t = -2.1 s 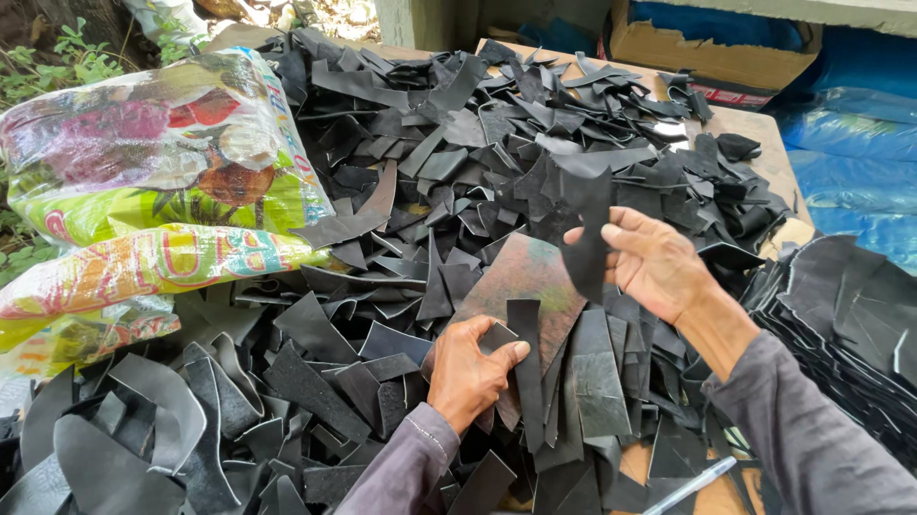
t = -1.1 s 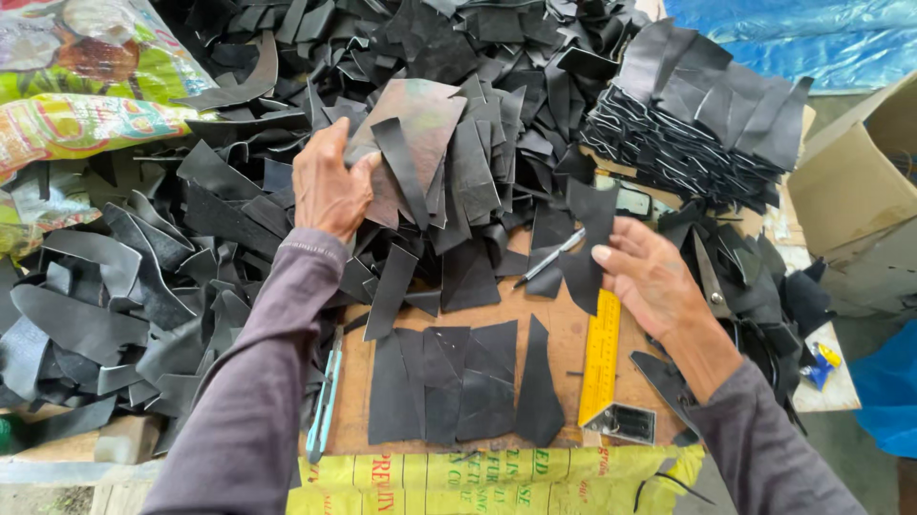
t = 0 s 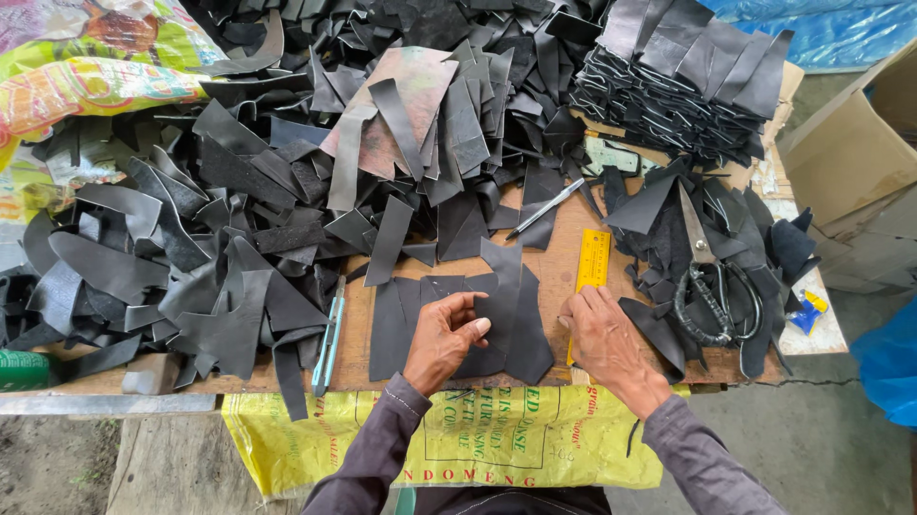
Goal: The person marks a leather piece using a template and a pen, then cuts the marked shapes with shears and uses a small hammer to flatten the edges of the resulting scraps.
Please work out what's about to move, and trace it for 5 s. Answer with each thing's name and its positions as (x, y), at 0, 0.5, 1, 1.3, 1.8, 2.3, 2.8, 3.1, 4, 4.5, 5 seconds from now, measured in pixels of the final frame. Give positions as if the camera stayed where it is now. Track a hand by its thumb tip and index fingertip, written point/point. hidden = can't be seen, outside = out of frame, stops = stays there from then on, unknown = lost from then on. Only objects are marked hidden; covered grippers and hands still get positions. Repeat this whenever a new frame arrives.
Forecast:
notched black leather piece: (499, 300) (508, 295) (516, 296) (555, 333) (574, 302) stops
yellow try square ruler: (590, 286) (586, 293) (608, 297) (601, 288) stops
tie-shaped black leather piece: (532, 336) (532, 336) (532, 336) (532, 336) (532, 336) (532, 336) (532, 336) (532, 336) (520, 325) (527, 301) (527, 304)
left hand: (486, 323)/(489, 300) (484, 316)/(489, 300) (493, 319)/(500, 302) (504, 328)/(531, 305) (495, 314)/(491, 289) (531, 367)/(525, 337) (517, 386)/(517, 364) (520, 387)/(518, 366) (476, 393)/(487, 360) stops
right hand: (566, 320)/(570, 317) (605, 354)/(621, 321) (625, 372)/(631, 331) (584, 345)/(580, 302) (589, 324)/(587, 311) (604, 372)/(613, 330) (572, 358)/(569, 331) (580, 369)/(587, 338) (523, 381)/(526, 343) (525, 340)/(531, 305) (582, 370)/(580, 339)

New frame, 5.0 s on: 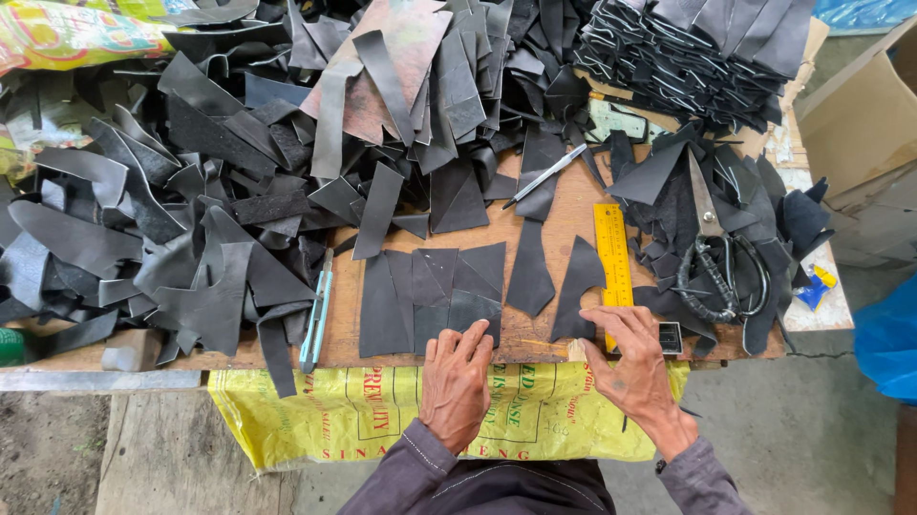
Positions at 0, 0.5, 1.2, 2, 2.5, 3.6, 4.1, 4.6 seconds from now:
yellow try square ruler: (615, 276) (616, 277) (638, 326) (592, 322) stops
left hand: (481, 364)/(485, 336) (481, 363)/(485, 340) (568, 411)/(571, 396) (550, 381)/(559, 391) (557, 378)/(566, 378) (558, 379)/(566, 387) stops
right hand: (585, 344)/(585, 313) (636, 368)/(630, 318) (625, 433)/(637, 384) (584, 310)/(593, 278) (586, 306)/(591, 275) (586, 317)/(590, 273) (586, 318)/(592, 272) (583, 361)/(589, 272)

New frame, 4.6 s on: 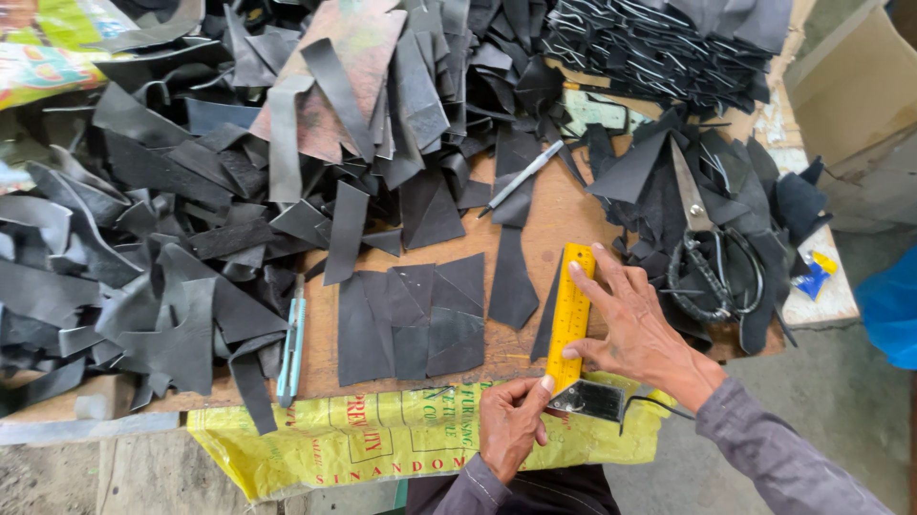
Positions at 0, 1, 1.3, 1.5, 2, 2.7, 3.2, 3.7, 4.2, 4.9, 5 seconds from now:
light blue utility knife: (291, 343) (291, 343) (295, 328) (296, 323) (343, 354) (557, 290) (562, 285) (562, 286) (560, 288) (559, 310) (558, 310)
left hand: (548, 380)/(560, 386) (428, 372)/(437, 358) (315, 345)/(291, 328) (306, 342)/(289, 321) (354, 373)/(355, 349) (555, 302)/(561, 292) (558, 297)/(558, 297) (559, 299)/(558, 307) (560, 308)/(559, 317) (557, 330)/(557, 336) (558, 331)/(557, 337)

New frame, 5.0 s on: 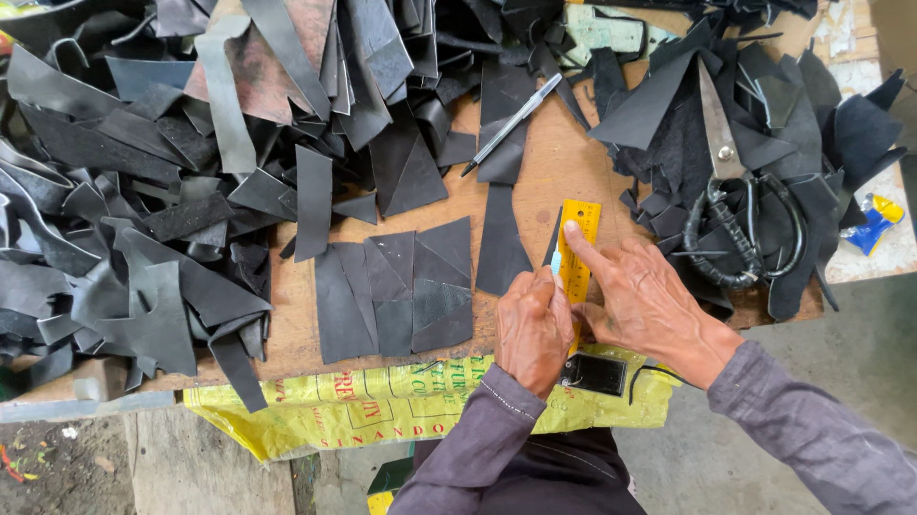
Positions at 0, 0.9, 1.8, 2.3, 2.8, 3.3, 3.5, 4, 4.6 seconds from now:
light blue utility knife: (556, 267) (544, 343) (534, 376) (560, 246) (562, 242) (560, 248) (559, 255) (552, 293) (545, 325)
left hand: (559, 285)/(558, 290) (545, 359)/(546, 364) (530, 391)/(531, 370) (559, 258)/(559, 264) (561, 254)/(558, 266) (562, 265)/(561, 270) (559, 274)/(562, 268) (552, 316)/(556, 310) (543, 352)/(546, 347)
right hand: (585, 312)/(571, 219) (570, 323)/(572, 219) (566, 325)/(568, 222) (577, 323)/(570, 220) (577, 325)/(570, 223) (595, 320)/(570, 220) (595, 320)/(571, 218) (579, 321)/(571, 220) (569, 322)/(570, 218)

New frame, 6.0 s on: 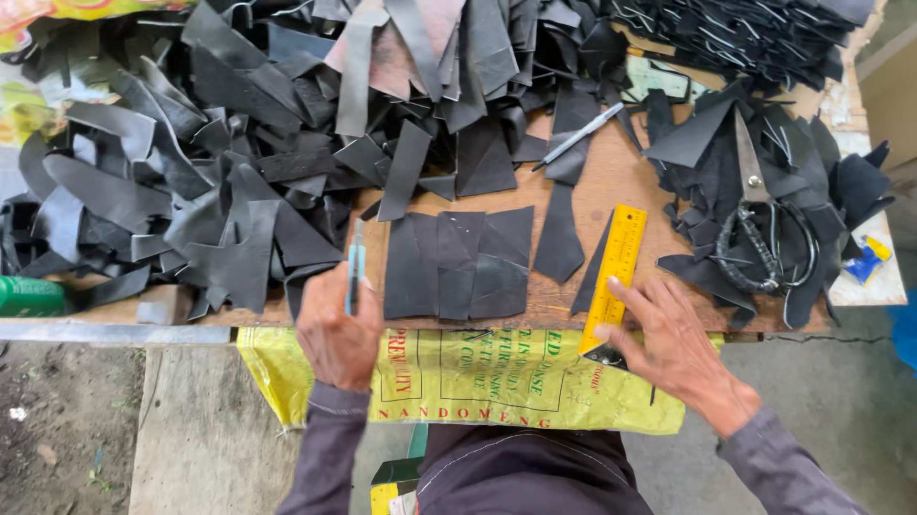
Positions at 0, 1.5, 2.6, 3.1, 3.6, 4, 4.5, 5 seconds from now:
light blue utility knife: (354, 272) (131, 332) (125, 314) (154, 309) (130, 323) (143, 317) (149, 325) (175, 320)
left hand: (362, 281)/(350, 267) (131, 344)/(128, 328) (126, 327)/(125, 327) (147, 324)/(144, 321) (123, 332)/(127, 330) (133, 322)/(165, 338) (131, 317)/(170, 342) (156, 321)/(188, 338)

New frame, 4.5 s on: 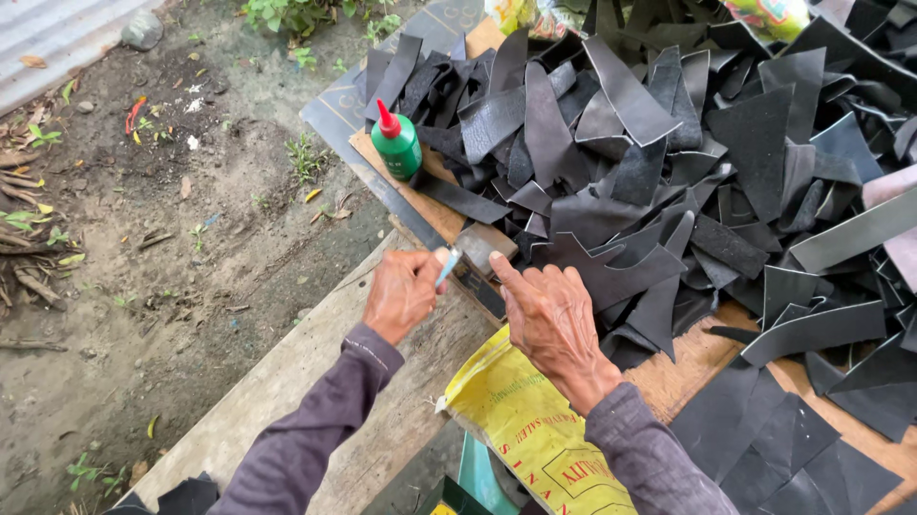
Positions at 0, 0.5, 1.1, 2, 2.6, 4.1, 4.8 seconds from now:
light blue utility knife: (447, 267) (456, 276) (463, 262) (461, 263) (431, 294) (563, 434) (646, 391)
left hand: (447, 253)/(442, 291) (447, 266)/(446, 295) (457, 270)/(453, 262) (452, 270)/(451, 271) (428, 298)/(428, 299) (561, 434)/(546, 453) (652, 403)/(645, 383)
right hand: (505, 292)/(495, 257) (507, 293)/(495, 257) (508, 292)/(497, 258) (506, 296)/(495, 262) (528, 301)/(522, 262) outside outside

